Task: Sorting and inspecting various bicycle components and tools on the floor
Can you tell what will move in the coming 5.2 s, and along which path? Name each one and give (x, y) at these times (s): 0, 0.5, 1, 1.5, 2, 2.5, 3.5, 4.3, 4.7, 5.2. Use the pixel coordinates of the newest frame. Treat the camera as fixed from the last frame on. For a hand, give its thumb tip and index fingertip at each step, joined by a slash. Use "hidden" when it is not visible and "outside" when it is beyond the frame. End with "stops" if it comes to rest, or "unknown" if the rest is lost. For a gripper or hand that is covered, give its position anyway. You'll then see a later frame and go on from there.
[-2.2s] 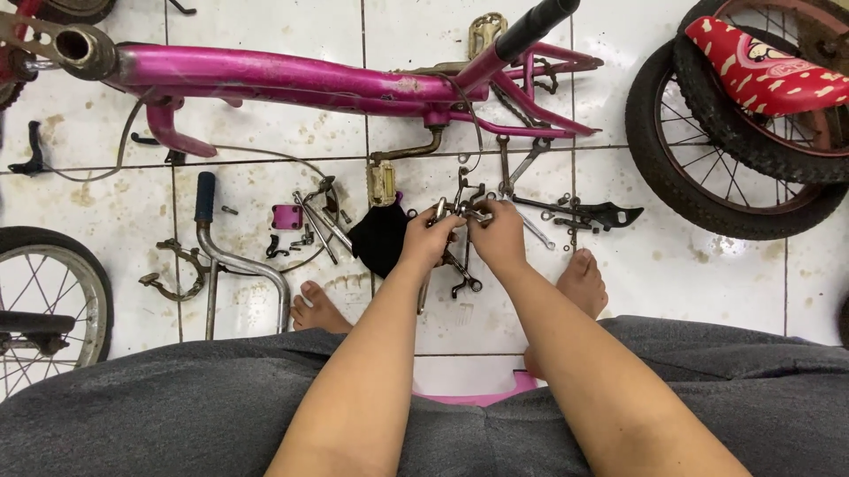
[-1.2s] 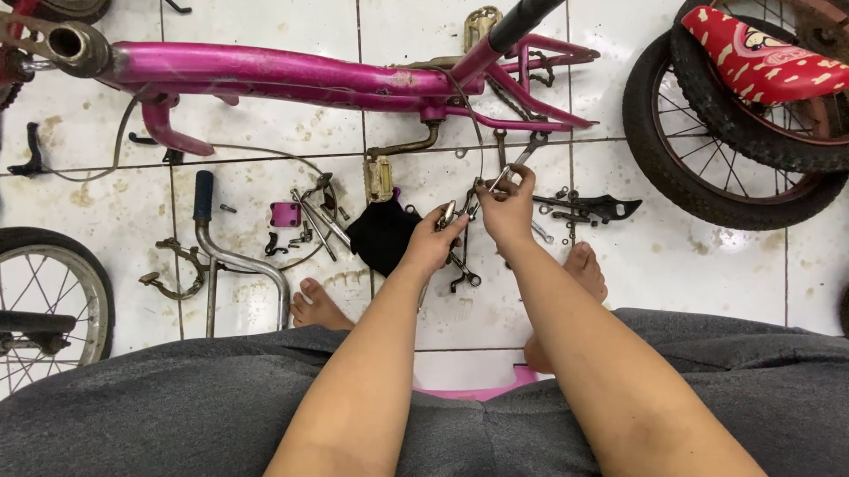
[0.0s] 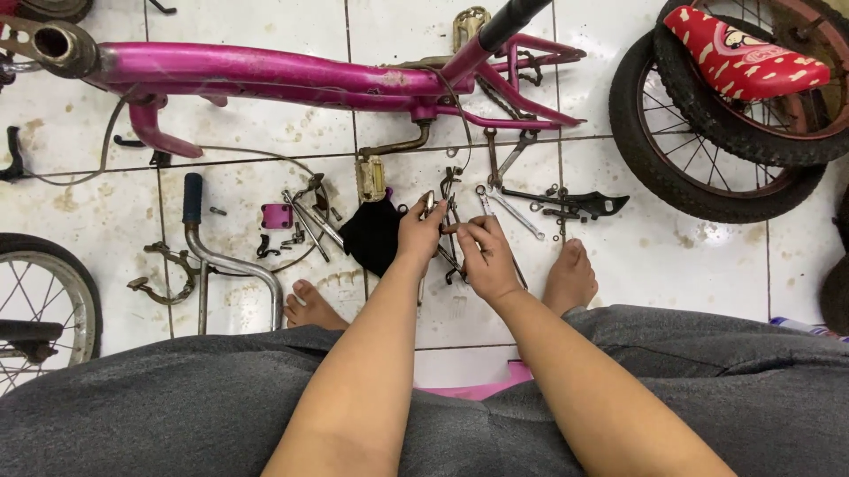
silver adjustable wrench: (426, 242) (430, 244) (434, 242) (432, 239) (425, 236) (423, 233) (441, 246) stops
rusty brake caliper with cable: (446, 201) (450, 199) (459, 201) (462, 207) (453, 205) (450, 204) (463, 203) stops
small silver combination spanner: (458, 229) (462, 229) (481, 221) (487, 193) (475, 195) (462, 224) (474, 233) stops
left hand: (441, 200)/(429, 200) (451, 202)/(440, 198) (460, 204)/(448, 197) (460, 210)/(450, 199) (450, 208)/(440, 199) (447, 208)/(435, 198) (470, 219)/(447, 197) (452, 215)/(447, 198) stops
right hand: (468, 226)/(454, 228) (458, 260)/(475, 253) (473, 222)/(485, 220) (503, 178)/(511, 169) (495, 162)/(494, 170) (469, 240)/(471, 223) (457, 192)/(462, 189) stops

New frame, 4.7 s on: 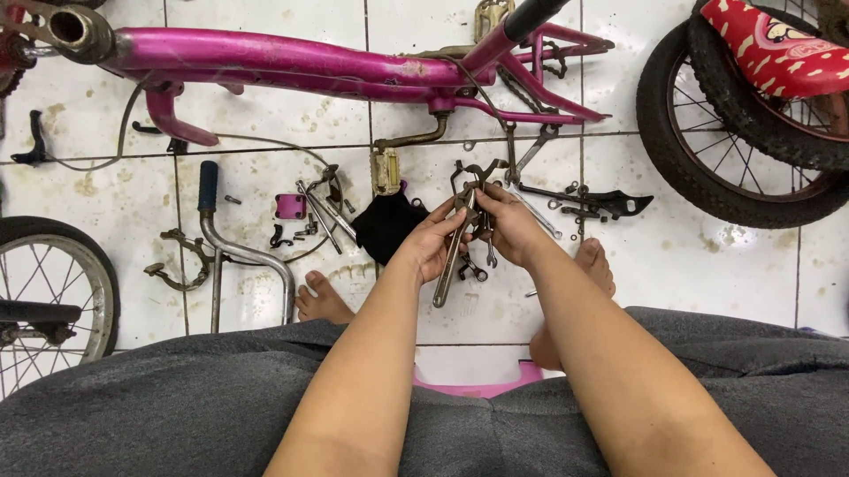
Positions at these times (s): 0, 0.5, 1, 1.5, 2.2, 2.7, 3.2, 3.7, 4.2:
silver adjustable wrench: (454, 245) (455, 243) (449, 235) (444, 220) (449, 223) stops

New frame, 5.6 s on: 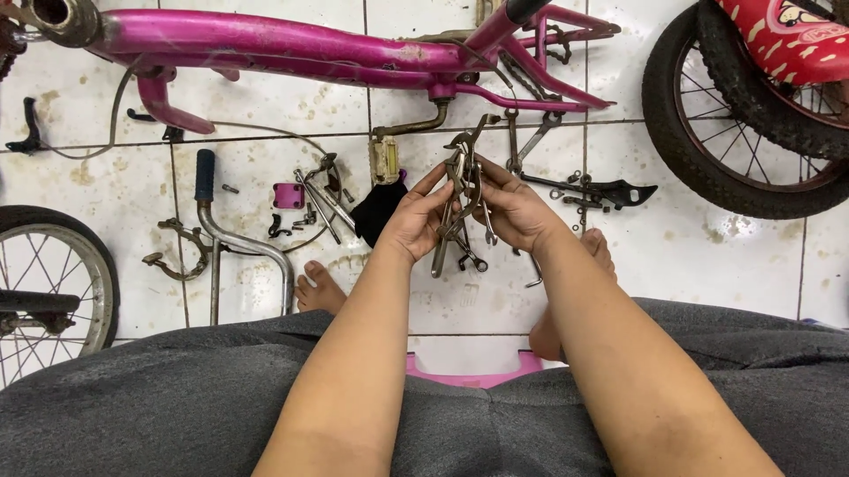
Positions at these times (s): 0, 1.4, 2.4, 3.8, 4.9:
silver adjustable wrench: (447, 216) (436, 212) (432, 217) (431, 222) (427, 224)
rusty brake caliper with cable: (468, 170) (454, 180) (454, 185) (456, 187) (447, 197)
small silver combination spanner: (484, 208) (463, 203) (465, 209) (486, 152) (462, 220)
left hand: (454, 185)/(447, 166) (444, 158)/(438, 183) (439, 155)/(440, 181) (447, 165)/(446, 195) (433, 171)/(438, 202)
right hand: (473, 186)/(470, 157) (449, 198)/(460, 184) (458, 201)/(466, 199) (471, 156)/(490, 136) (465, 212)/(463, 199)

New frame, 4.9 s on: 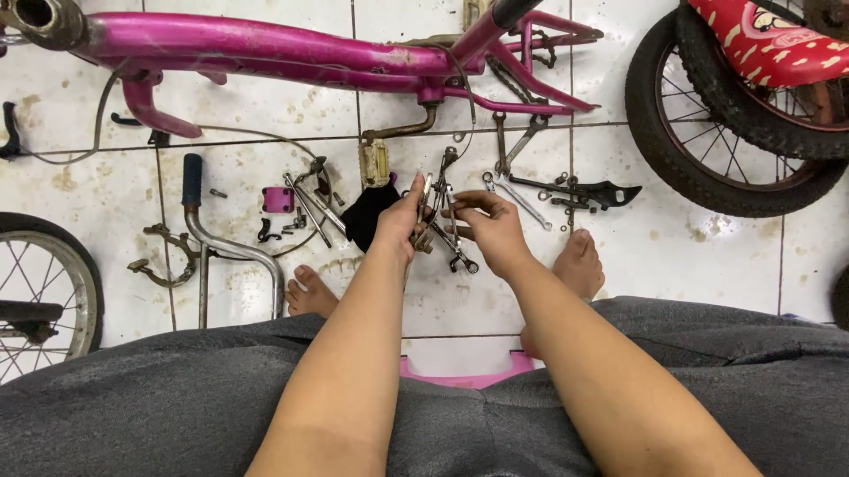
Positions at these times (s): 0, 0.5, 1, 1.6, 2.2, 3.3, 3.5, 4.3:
silver adjustable wrench: (418, 223) (429, 220) (426, 228) (433, 240) (433, 239) (436, 211) (438, 202) (470, 177)
rusty brake caliper with cable: (438, 196) (451, 192) (451, 191) (464, 200) (460, 197) (487, 166) (493, 154) (491, 106)
small silver combination spanner: (452, 219) (463, 218) (468, 218) (481, 216) (483, 205) (519, 183) (530, 162) (537, 118)
left hand: (423, 171)/(428, 201) (451, 169)/(445, 182) (470, 202)/(442, 185) (470, 219)/(458, 203) (464, 212)/(447, 202) (506, 190)/(450, 156) (505, 176)/(451, 129) (504, 131)/(472, 100)
right hand: (455, 211)/(453, 198) (456, 199)/(457, 193) (455, 198)/(457, 195) (455, 190)/(459, 193) (457, 191)/(459, 189) (497, 164)/(501, 179) (496, 138)/(504, 154) (512, 113)/(529, 95)

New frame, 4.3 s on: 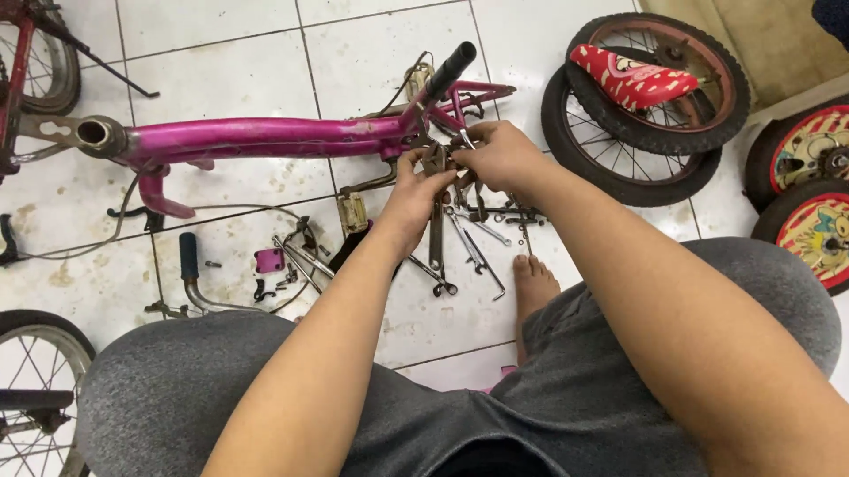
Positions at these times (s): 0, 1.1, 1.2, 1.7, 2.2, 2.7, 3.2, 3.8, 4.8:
silver adjustable wrench: (436, 205) (423, 206) (418, 205) (424, 214) (422, 215) (418, 218) (418, 224) (401, 218) (346, 170)
rusty brake caliper with cable: (442, 154) (423, 143) (419, 141) (419, 141) (418, 139) (417, 137) (414, 138) (416, 142) (386, 130)
small silver combination spanner: (475, 156) (465, 145) (460, 144) (465, 150) (465, 145) (463, 144) (462, 145) (453, 145) (423, 135)
left hand: (454, 168)/(427, 152) (439, 173)/(413, 170) (435, 175)/(412, 171) (436, 174)/(438, 181) (439, 171)/(436, 179) (441, 186)/(427, 197) (433, 194)/(432, 184) (428, 179)/(407, 186) (364, 165)/(346, 138)
right hand: (456, 156)/(466, 143) (447, 142)/(450, 140) (444, 144)/(448, 140) (438, 143)/(440, 145) (445, 138)/(449, 141) (446, 140)/(450, 144) (435, 138)/(441, 142) (427, 140)/(434, 141) (401, 127)/(397, 125)

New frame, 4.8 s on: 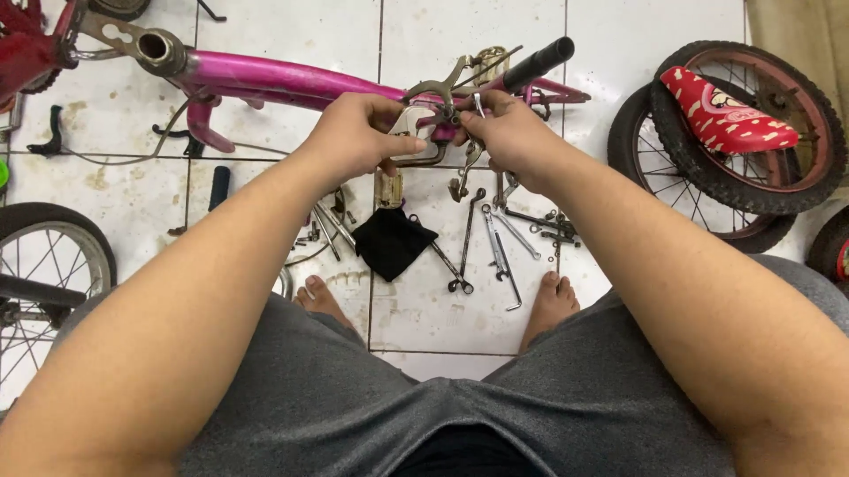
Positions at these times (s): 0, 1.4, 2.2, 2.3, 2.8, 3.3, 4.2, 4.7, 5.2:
silver adjustable wrench: (395, 146) (370, 103) (366, 98) (362, 99) (378, 129) (395, 143) (444, 206) (438, 248) (430, 244)
rusty brake caliper with cable: (447, 113) (436, 67) (421, 86) (420, 86) (417, 85) (417, 87) (433, 154) (445, 211) (456, 198)
small silver combination spanner: (486, 127) (475, 91) (463, 119) (461, 118) (473, 85) (471, 83) (467, 151) (474, 227) (471, 218)
left hand: (416, 145)/(403, 111) (404, 101)/(392, 64) (408, 65)/(381, 49) (406, 61)/(376, 45) (408, 59)/(389, 69) (410, 79)/(398, 87) (448, 143)/(426, 152) (447, 209)/(420, 212) (437, 224)/(422, 221)
right hand: (465, 113)/(460, 109) (458, 65)/(454, 70) (441, 84)/(437, 86) (437, 77)/(430, 80) (419, 88)/(430, 72) (436, 84)/(435, 72) (443, 155)/(453, 147) (458, 224)/(465, 215) (463, 229)/(471, 209)

